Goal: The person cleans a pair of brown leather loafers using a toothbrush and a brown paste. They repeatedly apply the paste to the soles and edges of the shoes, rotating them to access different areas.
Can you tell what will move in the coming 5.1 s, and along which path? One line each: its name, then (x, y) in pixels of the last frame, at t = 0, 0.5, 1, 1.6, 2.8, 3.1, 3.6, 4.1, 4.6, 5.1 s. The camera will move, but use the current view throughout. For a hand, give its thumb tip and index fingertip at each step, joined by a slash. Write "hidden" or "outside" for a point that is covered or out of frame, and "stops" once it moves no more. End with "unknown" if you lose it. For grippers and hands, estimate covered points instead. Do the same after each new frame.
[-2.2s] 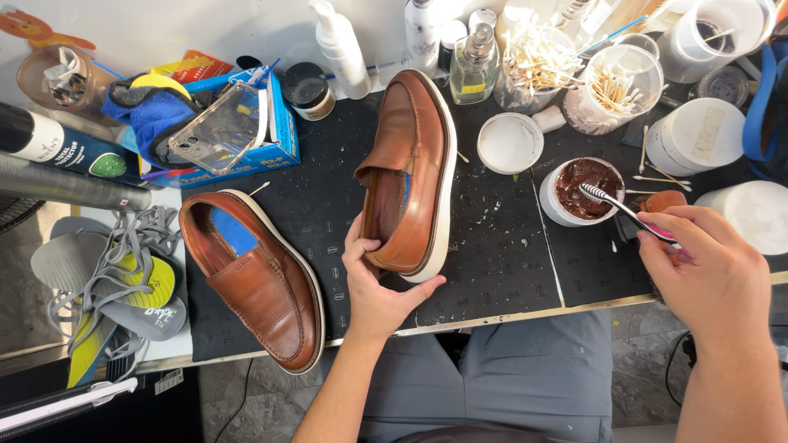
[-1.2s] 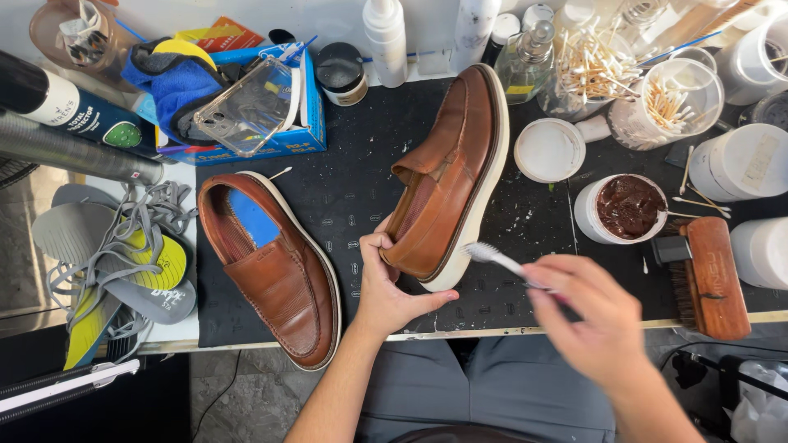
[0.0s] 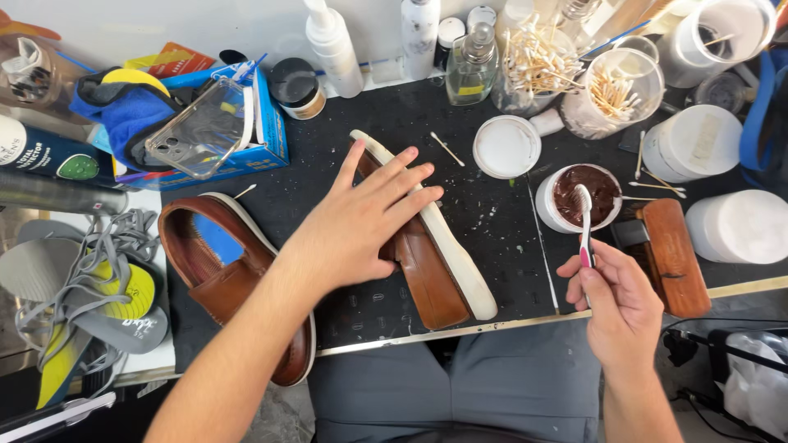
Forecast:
brown leather loafer: (425, 240) (399, 208) (409, 224) (410, 220) (419, 214) (408, 208) (398, 216) stops
pink and white toothbrush: (586, 236) (547, 242) (459, 259) (445, 268) (612, 234) (622, 231) (474, 252) (447, 253) (449, 252) (451, 246)
left hand: (389, 263)/(435, 187) (426, 243)/(368, 186) (418, 277)/(376, 213) (417, 282)/(376, 211) (392, 271)/(386, 191) (394, 281)/(366, 200) (394, 281)/(361, 199) stops
right hand: (587, 269)/(587, 241) (557, 272)/(561, 247) (473, 274)/(477, 258) (474, 275)/(476, 259) (613, 262)/(621, 241) (617, 253)/(627, 234) (481, 274)/(485, 257) (459, 280)/(463, 263) (456, 278)/(460, 257) (459, 272)/(461, 261)

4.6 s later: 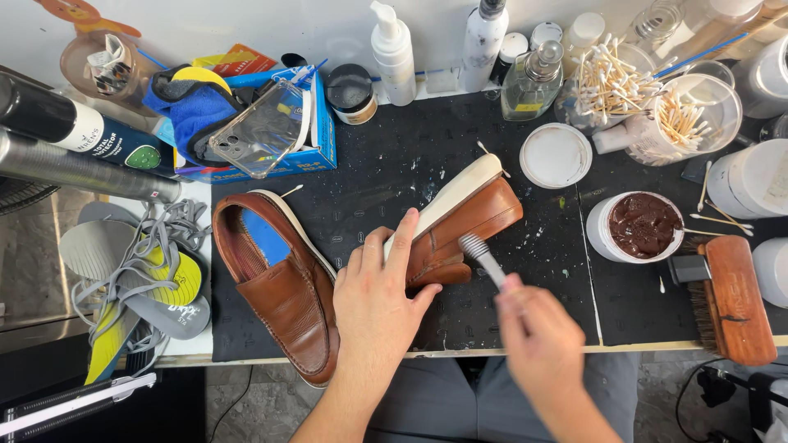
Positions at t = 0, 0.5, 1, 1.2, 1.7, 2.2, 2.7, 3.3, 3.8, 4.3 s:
pink and white toothbrush: (494, 271) (496, 264) (526, 254) (671, 257) (680, 264) (514, 275) (518, 258) (481, 279) (523, 263) (453, 295)
right hand: (500, 298)/(506, 277) (503, 292)/(507, 281) (528, 287)/(532, 273) (662, 278)/(677, 259) (686, 286)/(699, 264) (527, 302)/(528, 278) (519, 290)/(524, 277) (501, 296)/(505, 277) (513, 290)/(518, 276) (471, 309)/(475, 291)

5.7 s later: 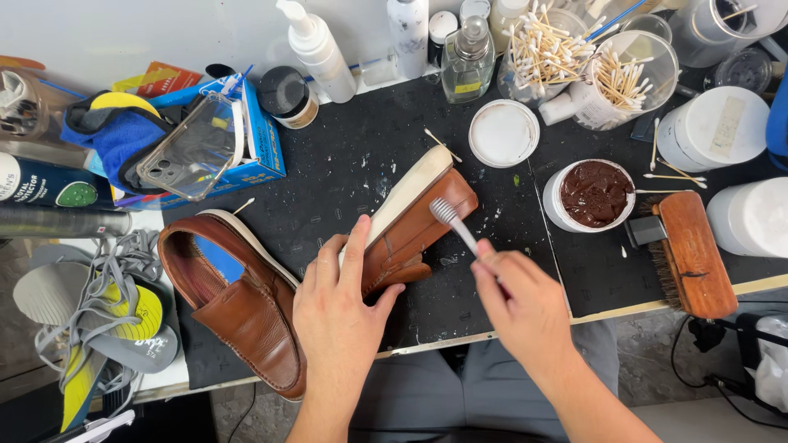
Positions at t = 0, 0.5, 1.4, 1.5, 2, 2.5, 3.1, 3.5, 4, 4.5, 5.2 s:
brown leather loafer: (403, 228) (403, 226) (401, 225) (403, 226) (403, 228) (402, 229) (403, 228) (405, 231) (404, 227) (408, 228) (405, 251)
pink and white toothbrush: (468, 240) (495, 215) (485, 223) (485, 224) (468, 233) (431, 273) (445, 275) (487, 240) (486, 208) (489, 202) (519, 215)
left hand: (399, 294)/(360, 218) (399, 292)/(359, 217) (398, 291)/(360, 217) (399, 293)/(361, 219) (400, 296)/(362, 218) (398, 302)/(362, 219) (386, 303)/(362, 216) (381, 302)/(361, 215) (380, 297)/(362, 217) (377, 298)/(364, 218) (364, 298)/(382, 232)
right hand: (483, 266)/(484, 251) (496, 244)/(500, 235) (484, 255)/(487, 254) (487, 256)/(488, 257) (476, 253)/(477, 254) (451, 286)/(451, 270) (464, 286)/(462, 271) (488, 266)/(490, 260) (498, 233)/(499, 219) (494, 234)/(498, 235) (546, 221)/(516, 209)

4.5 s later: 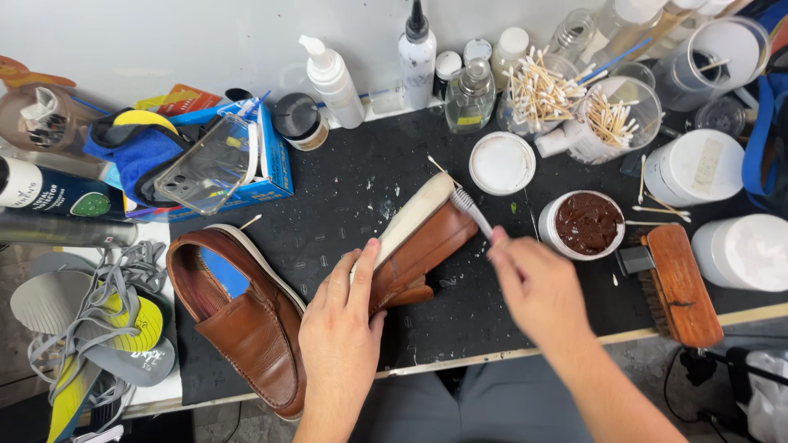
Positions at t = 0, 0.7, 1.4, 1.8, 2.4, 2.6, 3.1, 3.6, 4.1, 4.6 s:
brown leather loafer: (409, 250) (406, 272) (408, 270) (410, 270) (416, 271) (418, 267) (407, 267) (411, 263) (410, 277) (416, 277)
pink and white toothbrush: (485, 228) (513, 241) (508, 247) (484, 267) (579, 258) (540, 253) (488, 269) (477, 270) (643, 239) (633, 222)
white jar of brown paste: (582, 225) (582, 225) (582, 225) (582, 225) (585, 217) (580, 189) stops
left hand: (378, 317)/(369, 239) (364, 317)/(385, 252) (369, 318)/(386, 251) (369, 315)/(388, 249) (376, 324)/(397, 242) (381, 325)/(395, 245) (375, 321)/(380, 250) (398, 328)/(384, 248) (418, 334)/(390, 257) (411, 331)/(391, 255)
right hand: (490, 258)/(493, 259) (539, 247)/(511, 235) (533, 256)/(513, 248) (514, 285)/(498, 269) (583, 280)/(585, 262) (553, 276)/(556, 253) (485, 301)/(485, 288) (491, 296)/(490, 279) (646, 259)/(651, 246) (644, 241)/(647, 224)

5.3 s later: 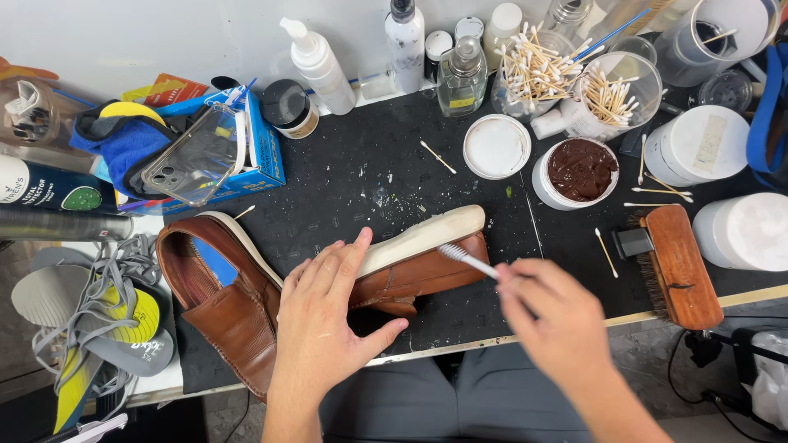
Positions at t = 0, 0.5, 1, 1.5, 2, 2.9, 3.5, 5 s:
pink and white toothbrush: (486, 268) (470, 279) (492, 273) (511, 260) (493, 257) (477, 269) (480, 295) (441, 312)
right hand: (501, 290)/(501, 275) (484, 299)/(484, 287) (499, 293)/(501, 283) (517, 279)/(520, 265) (526, 265)/(501, 253) (512, 278)/(483, 269) (495, 311)/(487, 297) (457, 336)/(453, 329)

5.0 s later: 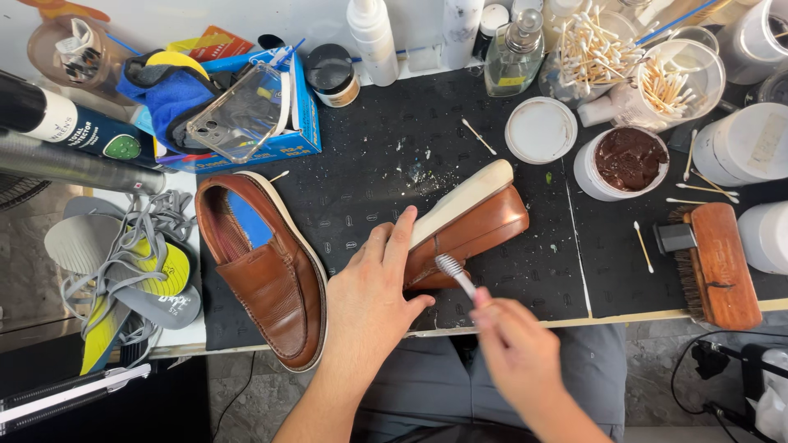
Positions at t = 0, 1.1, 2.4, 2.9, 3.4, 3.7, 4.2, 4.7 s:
brown leather loafer: (446, 236) (441, 235) (448, 230) (447, 231) (435, 225) (421, 230) (449, 222) (431, 222)
pink and white toothbrush: (469, 288) (527, 254) (515, 238) (539, 221) (542, 252) (594, 280) (587, 252) (640, 260)
left hand: (434, 306)/(408, 204) (432, 303)/(408, 201) (426, 297)/(410, 205) (428, 298)/(408, 200) (414, 290)/(397, 169) (394, 257)/(397, 138) (552, 250)/(528, 194) (483, 359)/(469, 280)
right hand: (483, 312)/(480, 305) (527, 286)/(528, 269) (524, 258)/(523, 229) (539, 246)/(539, 223) (547, 281)/(546, 256) (600, 295)/(598, 267) (592, 275)/(592, 249) (638, 267)/(640, 250)

